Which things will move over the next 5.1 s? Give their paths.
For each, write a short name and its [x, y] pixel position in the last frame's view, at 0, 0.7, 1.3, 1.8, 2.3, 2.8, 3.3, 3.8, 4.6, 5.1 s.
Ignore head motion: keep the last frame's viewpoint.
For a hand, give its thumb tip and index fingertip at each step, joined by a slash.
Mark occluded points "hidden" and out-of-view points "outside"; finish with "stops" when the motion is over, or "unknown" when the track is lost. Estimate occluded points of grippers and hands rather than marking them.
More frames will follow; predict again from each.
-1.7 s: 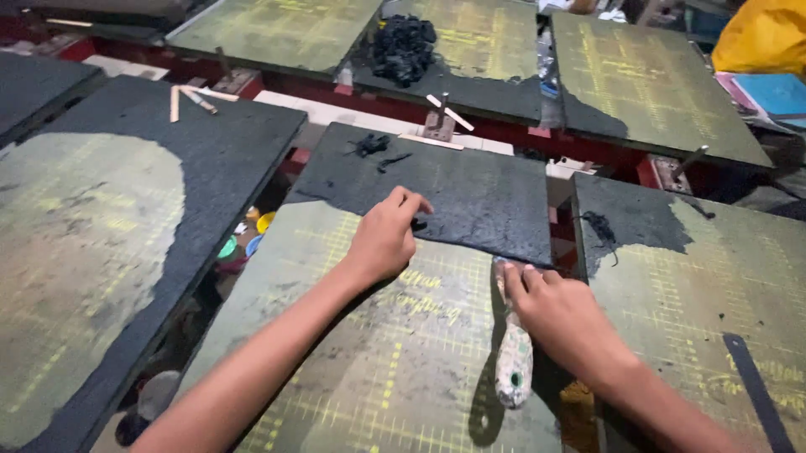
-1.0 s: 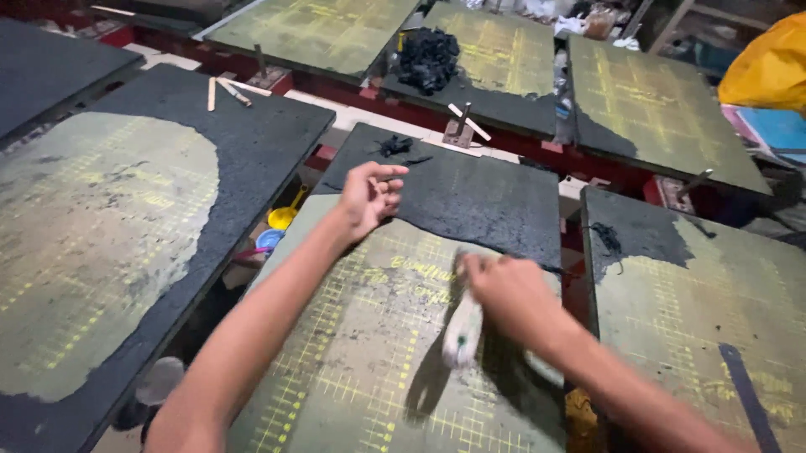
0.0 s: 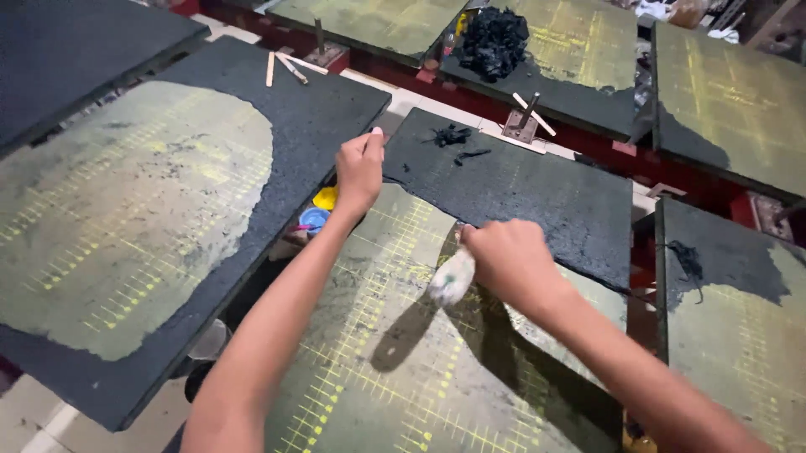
scraper with white and green speckled handle: [456, 269] [401, 242] [379, 206] [376, 194] [358, 221] [314, 259] [311, 282] [367, 205] [361, 220] [402, 123]
left hand: [375, 128]/[377, 160] [342, 125]/[348, 149] [342, 122]/[334, 147] [348, 123]/[335, 149] [340, 114]/[327, 140] [304, 104]/[297, 134] [302, 104]/[298, 129] [302, 104]/[300, 128] [302, 101]/[302, 121] [317, 104]/[313, 128]
right hand: [485, 252]/[474, 240] [433, 229]/[436, 232] [410, 208]/[416, 211] [403, 200]/[412, 204] [390, 200]/[394, 205] [363, 230]/[365, 227] [351, 238]/[349, 235] [379, 206]/[358, 205] [380, 200]/[364, 198] [412, 169]/[414, 169]

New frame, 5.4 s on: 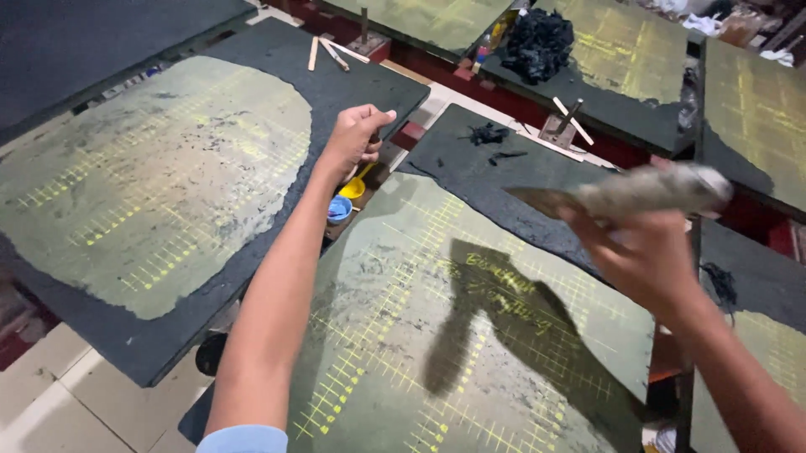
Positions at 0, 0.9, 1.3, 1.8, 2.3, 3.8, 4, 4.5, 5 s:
scraper with white and green speckled handle: [617, 196] [625, 392] [612, 404] [607, 403] [609, 398] [624, 376] [630, 363] [638, 395] [630, 389]
left hand: [394, 114]/[367, 127] [565, 236]/[578, 209] [600, 310]/[611, 286] [611, 294]/[617, 279] [620, 285]/[606, 279] [702, 251]/[679, 215] [626, 301]/[645, 299] [614, 332]/[623, 324] [651, 316]/[643, 320]
right hand: [573, 211]/[569, 197] [602, 333]/[598, 321] [583, 359]/[597, 334] [597, 356]/[601, 339] [589, 355]/[612, 336] [642, 335]/[628, 302] [662, 332]/[649, 311] [665, 350]/[645, 333] [666, 347]/[656, 343]

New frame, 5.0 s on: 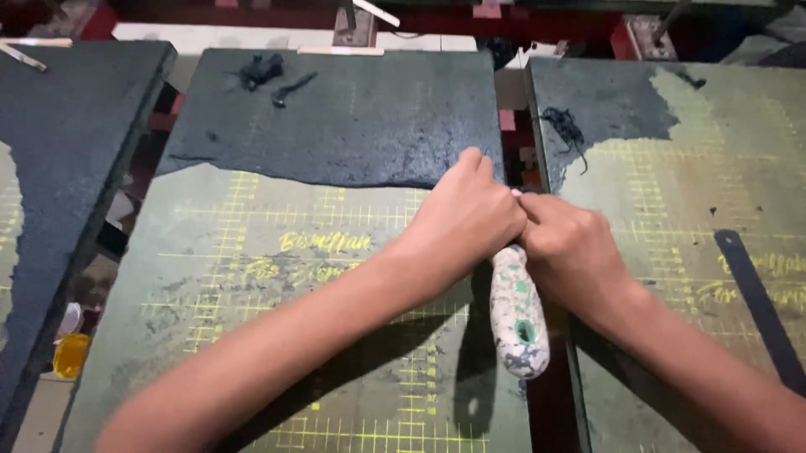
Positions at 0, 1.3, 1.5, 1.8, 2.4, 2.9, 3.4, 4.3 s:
scraper with white and green speckled handle: [511, 289] [549, 149] [520, 182] [562, 176] [501, 247] [506, 230] [523, 114] [520, 221]
left hand: [500, 205]/[497, 211] [488, 193]/[505, 170] [477, 191]/[488, 183] [472, 180]/[493, 175] [458, 214]/[467, 210] [461, 199]/[464, 197] [475, 182]/[479, 160] [479, 204]/[481, 206]
right hand: [533, 225]/[523, 225] [521, 200]/[531, 191] [532, 201]/[539, 199] [541, 211]/[523, 193] [506, 216]/[502, 218] [486, 196]/[501, 210] [526, 189]/[537, 184] [527, 226]/[511, 221]

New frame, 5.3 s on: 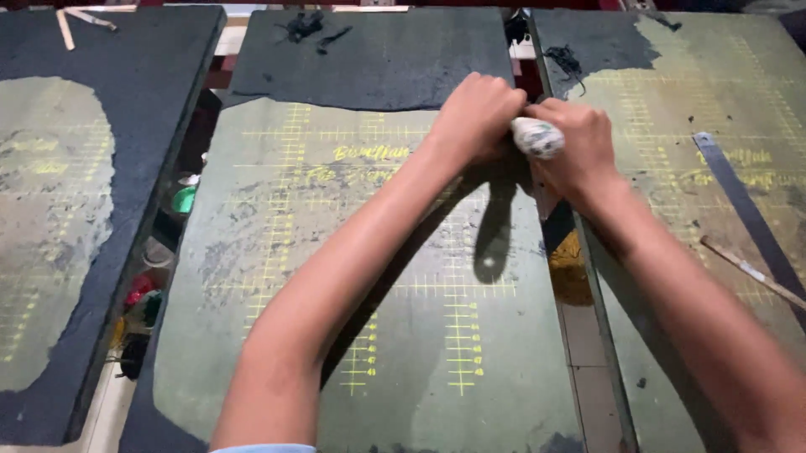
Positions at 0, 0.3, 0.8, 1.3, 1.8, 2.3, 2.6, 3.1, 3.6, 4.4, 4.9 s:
scraper with white and green speckled handle: [531, 136] [553, 87] [544, 133] [548, 114] [549, 122] [548, 142] [556, 138] [553, 102] [459, 141] [431, 81] [426, 98]
left hand: [499, 119]/[506, 113] [501, 101]/[507, 97] [503, 116]/[510, 113] [495, 116]/[505, 114] [499, 114]/[511, 115] [508, 113]/[515, 121] [509, 112]/[516, 113] [494, 109]/[510, 92] [441, 124]/[440, 111] [400, 119]/[394, 100] [390, 119]/[402, 100]
right hand: [532, 127]/[523, 125] [554, 110]/[562, 109] [540, 128]/[542, 133] [545, 127]/[543, 124] [550, 125]/[547, 131] [540, 115]/[545, 132] [539, 118]/[548, 127] [551, 116]/[531, 108] [465, 123]/[470, 124] [431, 114]/[433, 106] [440, 121]/[437, 112]

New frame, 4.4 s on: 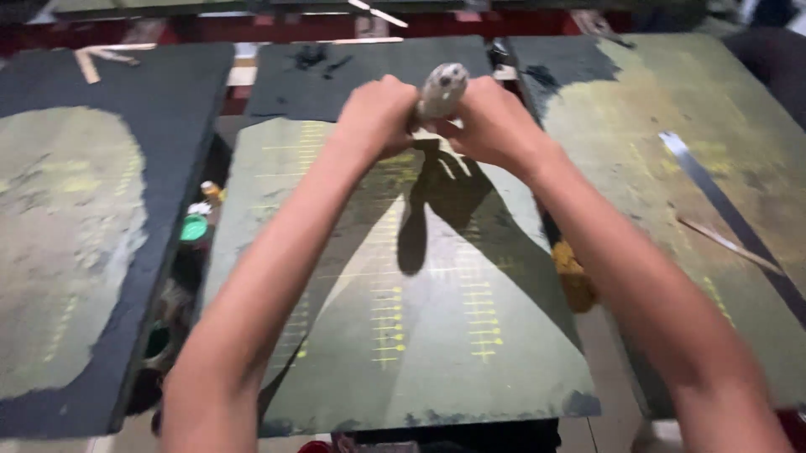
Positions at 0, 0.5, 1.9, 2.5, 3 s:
scraper with white and green speckled handle: [438, 97] [431, 115] [399, 129] [405, 117] [394, 61]
left hand: [410, 132]/[405, 116] [399, 134]/[409, 118] [373, 134]/[385, 116] [370, 123]/[383, 108] [365, 97]/[361, 83]
right hand: [441, 124]/[442, 117] [445, 133]/[442, 126] [415, 130]/[417, 128] [417, 124]/[418, 116] [408, 94]/[418, 98]

